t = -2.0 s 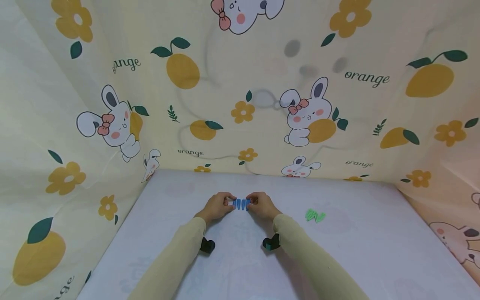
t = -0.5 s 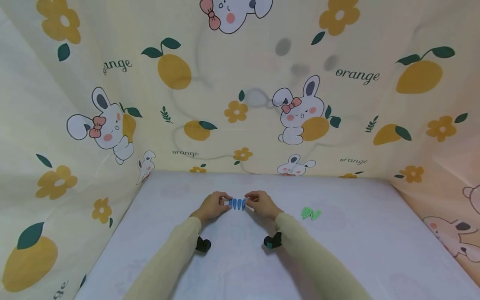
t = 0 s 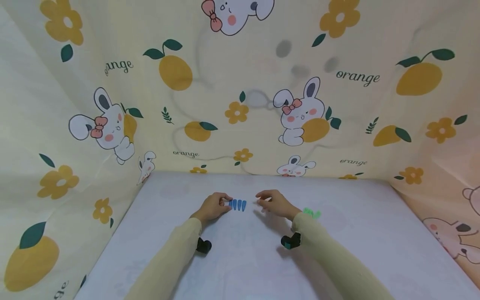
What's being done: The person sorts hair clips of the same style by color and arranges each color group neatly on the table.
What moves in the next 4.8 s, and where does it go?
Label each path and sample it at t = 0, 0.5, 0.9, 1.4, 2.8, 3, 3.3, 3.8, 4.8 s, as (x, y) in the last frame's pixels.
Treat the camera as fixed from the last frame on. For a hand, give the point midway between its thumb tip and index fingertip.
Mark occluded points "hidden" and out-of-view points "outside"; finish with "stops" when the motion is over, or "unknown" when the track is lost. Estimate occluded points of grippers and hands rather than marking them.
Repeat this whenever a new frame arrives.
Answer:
blue hair clip: hidden (297, 233) (297, 233) (297, 233) (286, 225) (283, 223) (277, 219) (269, 213) (249, 205)
right hand: (261, 200) (276, 201) (283, 210) (293, 226) (288, 224) (285, 221) (279, 216) (271, 210) (253, 204)

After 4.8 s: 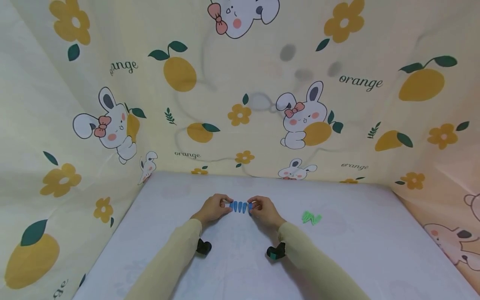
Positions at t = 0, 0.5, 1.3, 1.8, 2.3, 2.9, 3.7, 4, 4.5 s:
left hand: (237, 206) (237, 205) (237, 205) (237, 205) (237, 205) (237, 203) (250, 195) (265, 199) (280, 209)
right hand: (254, 207) (253, 207) (252, 207) (253, 206) (253, 206) (255, 204) (284, 201) (298, 204) (314, 211)

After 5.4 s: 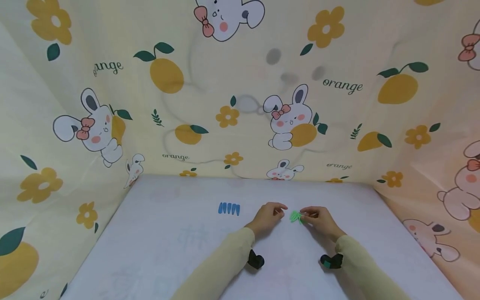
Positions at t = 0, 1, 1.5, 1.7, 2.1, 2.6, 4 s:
green hair clip: (293, 215) (294, 217) (293, 216) (292, 216) (290, 217) (284, 213) (263, 215)
left hand: (290, 212) (302, 216) (293, 218) (293, 219) (294, 218) (290, 211) (269, 215)

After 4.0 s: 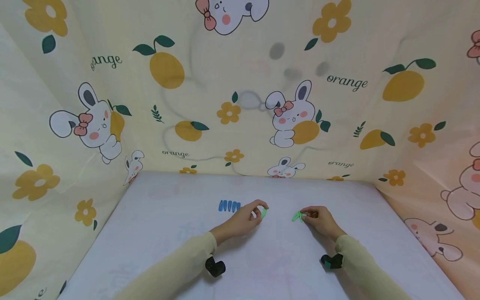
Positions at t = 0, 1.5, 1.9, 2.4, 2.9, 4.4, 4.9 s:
green hair clip: (264, 213) (221, 216) stops
green hair clip: hidden hidden hidden hidden hidden (308, 213) (299, 204)
left hand: (270, 213) (226, 217) stops
right hand: (305, 215) (305, 215) (305, 215) (305, 216) (305, 215) (311, 215) (303, 203)

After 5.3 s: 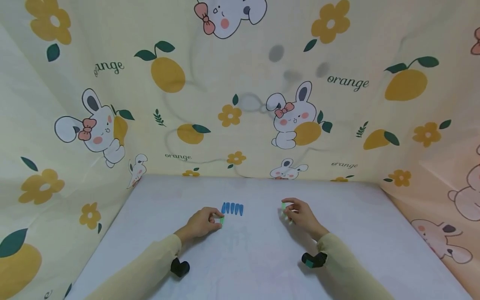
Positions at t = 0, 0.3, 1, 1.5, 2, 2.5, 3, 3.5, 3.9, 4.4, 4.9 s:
green hair clip: (283, 207) (271, 209) (240, 218) (227, 221) stops
right hand: (287, 206) (275, 209) (245, 216) (231, 219) (231, 221) (232, 222) (232, 221) (232, 221) (231, 219) (241, 213) (269, 208)

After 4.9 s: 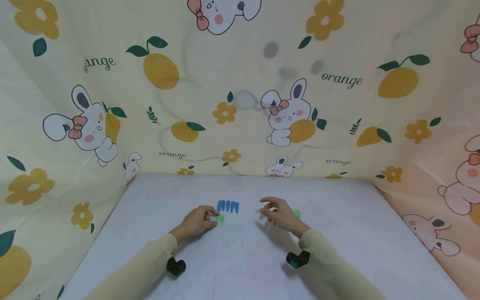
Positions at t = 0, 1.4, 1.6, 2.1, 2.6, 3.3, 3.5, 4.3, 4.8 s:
green hair clip: (299, 214) (299, 212) (299, 212) (298, 210) (289, 205) (258, 212) (249, 215) (228, 218) (227, 218)
right hand: (264, 205) (303, 212) (304, 212) (303, 211) (292, 205) (262, 210) (252, 214) (232, 216) (230, 218)

